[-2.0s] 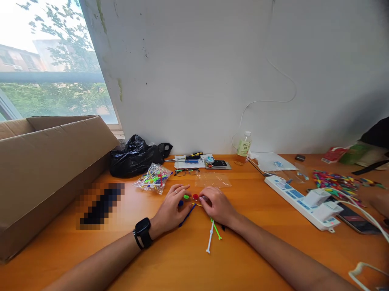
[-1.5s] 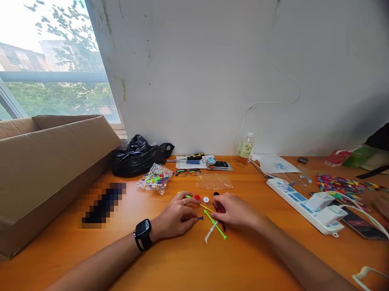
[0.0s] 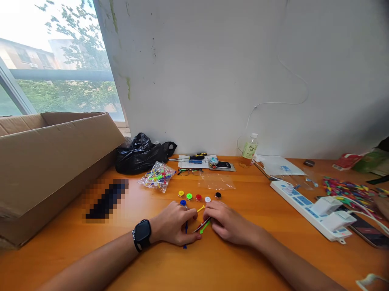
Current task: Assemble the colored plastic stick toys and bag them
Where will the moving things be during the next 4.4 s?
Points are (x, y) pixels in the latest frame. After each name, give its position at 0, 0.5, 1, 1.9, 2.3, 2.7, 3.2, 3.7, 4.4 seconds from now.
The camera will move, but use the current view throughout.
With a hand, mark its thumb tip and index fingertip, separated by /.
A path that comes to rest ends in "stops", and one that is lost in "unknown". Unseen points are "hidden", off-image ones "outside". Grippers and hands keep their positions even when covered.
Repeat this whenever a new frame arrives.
white plastic stick: (202, 225) (200, 228) (189, 227) hidden hidden (194, 218) (191, 226) stops
red plastic stick: hidden hidden (196, 226) (199, 217) (200, 213) (210, 204) (198, 196) (196, 197) (193, 200)
blue plastic stick: (185, 233) (184, 236) (182, 239) hidden hidden (190, 219) (188, 222) stops
red plastic disc: (199, 197) (199, 197) (199, 197) (199, 197) (199, 197) (199, 197) (199, 197) (199, 198) (211, 197)
left hand: (199, 235)/(192, 227) (195, 237)/(190, 239) (204, 245)/(198, 226) (196, 217)/(200, 218) (194, 211)/(201, 211) (198, 221)/(206, 207) (186, 200)/(188, 207) (189, 205)/(179, 219) (191, 210)/(198, 193)
right hand: (217, 222)/(208, 225) (211, 224)/(200, 222) (212, 226)/(204, 225) (205, 219)/(203, 219) (206, 213)/(206, 217) (219, 201)/(216, 202) (211, 202)/(207, 194) (201, 213)/(194, 202) (214, 201)/(216, 198)

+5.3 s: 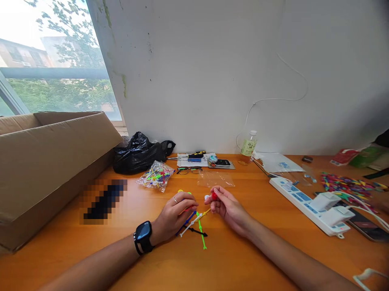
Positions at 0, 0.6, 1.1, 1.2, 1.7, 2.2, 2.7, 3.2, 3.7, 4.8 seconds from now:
red plastic stick: hidden hidden (208, 214) (208, 214) (198, 212) (197, 209) (196, 209) (198, 209) stops
red plastic disc: (214, 195) (207, 199) (204, 201) (203, 204) (199, 208) stops
left hand: (194, 210)/(199, 207) (194, 214)/(204, 203) (197, 224)/(206, 217) (198, 225)/(205, 219) (197, 217)/(199, 219) (197, 213)/(193, 218) (199, 212)/(197, 208) (198, 213)/(198, 209) (197, 214)/(194, 218) (196, 214)/(194, 221)
right hand: (214, 189)/(213, 193) (209, 197)/(207, 194) (207, 203)/(206, 200) (207, 205)/(206, 202) (204, 211)/(200, 208) (205, 213)/(198, 207) (205, 217)/(197, 208) (203, 220)/(195, 208) (200, 224)/(193, 215) (199, 218)/(198, 216)

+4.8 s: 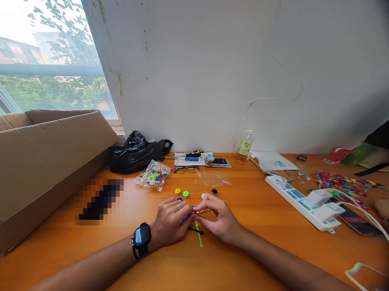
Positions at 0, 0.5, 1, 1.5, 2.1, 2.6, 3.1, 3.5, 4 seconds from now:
red plastic stick: (195, 209) (194, 205) (200, 195) (197, 209) (194, 208) (192, 205) stops
red plastic disc: (195, 209) (195, 205) (202, 195) (198, 209) (195, 208) (192, 205) stops
left hand: (192, 212)/(191, 219) (195, 209)/(192, 207) (192, 204)/(190, 196) (197, 215)/(198, 205) (196, 215)/(198, 209) (194, 210)/(191, 205) stops
right hand: (196, 216)/(194, 214) (197, 212)/(196, 207) (207, 195)/(204, 192) (202, 207)/(200, 204) (206, 198)/(200, 199) (213, 190)/(209, 200) (218, 185)/(231, 212) (216, 185)/(229, 211) (215, 186)/(223, 211)

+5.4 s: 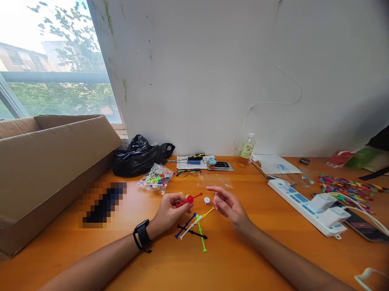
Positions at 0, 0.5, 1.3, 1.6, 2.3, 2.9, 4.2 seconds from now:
red plastic stick: (190, 200) (192, 206) (195, 211) (195, 209) (196, 210) (197, 213) (230, 210)
red plastic disc: (190, 200) (192, 205) (195, 210) (195, 208) (196, 209) (197, 213) (230, 210)
left hand: (195, 202)/(191, 209) (199, 208)/(189, 218) (199, 211)/(188, 221) (199, 210)/(189, 220) (198, 209)/(190, 222) (202, 217)/(196, 227) (186, 196)/(187, 197)
right hand: (215, 197)/(207, 190) (220, 191)/(224, 215) (213, 207)/(206, 208) (222, 204)/(230, 221) (219, 199)/(226, 217) (204, 215)/(197, 210) (219, 189)/(221, 193)

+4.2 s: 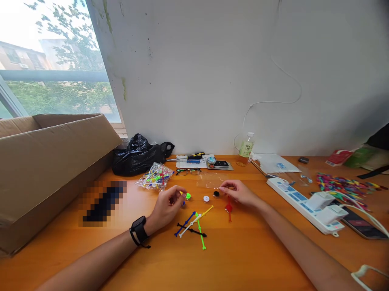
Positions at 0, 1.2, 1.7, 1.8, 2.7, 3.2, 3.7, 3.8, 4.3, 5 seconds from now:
green plastic stick: (201, 230) (201, 230) (203, 237) (203, 238) (201, 257) (201, 262) (204, 253) stops
white plastic stick: (191, 226) (188, 231) (193, 233) (193, 233) (187, 244) (187, 244) (184, 246) (184, 246) (190, 243) (190, 246)
black plastic stick: (192, 230) (192, 230) (196, 234) (196, 234) (192, 250) (191, 252) stops
blue plastic stick: (185, 224) (182, 227) (188, 226) (188, 226) (182, 231) (183, 234) (183, 237) (184, 236) stops
blue plastic disc: (183, 203) (189, 207) (192, 207) (193, 207) (192, 211) (193, 211) (192, 211) (192, 211) (189, 208) (189, 207)
left hand: (186, 195)/(186, 195) (190, 209)/(194, 213) (191, 210)/(195, 212) (191, 209)/(195, 212) (193, 210)/(190, 216) (191, 212)/(190, 214) (192, 219)/(196, 207) (191, 218)/(196, 208) (192, 215)/(193, 210) (194, 211)/(194, 211)
right hand: (218, 188)/(220, 191) (197, 237)/(189, 232) (198, 228)/(192, 228) (197, 230)/(192, 231) (193, 247)/(187, 246) (193, 251)/(184, 247) (193, 252)/(185, 252) (193, 252)/(185, 253) (196, 244)/(185, 238) (195, 245)/(188, 242)

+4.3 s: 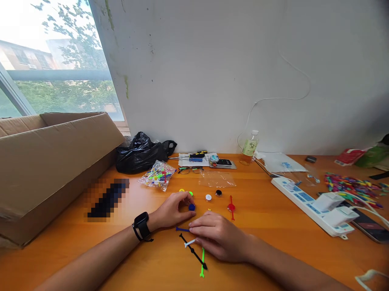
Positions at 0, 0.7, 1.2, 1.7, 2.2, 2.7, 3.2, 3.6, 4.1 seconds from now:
blue plastic stick: (188, 230) (188, 233) (192, 234) (192, 234) (192, 235) (195, 225) (196, 215) stops
left hand: (194, 214)/(195, 209) (196, 209)/(196, 209) (197, 208)/(197, 208) (195, 205)/(198, 206) (198, 207)/(201, 204) (199, 208)/(199, 202) (202, 216)/(201, 211) (205, 220)/(206, 217) (203, 219)/(206, 213)
right hand: (198, 242)/(186, 237) (197, 243)/(190, 240) (195, 239)/(191, 236) (195, 234)/(194, 236) (195, 237)/(195, 238) (202, 227)/(197, 230) (203, 221)/(196, 220) (203, 216)/(201, 217) (203, 219)/(196, 221)

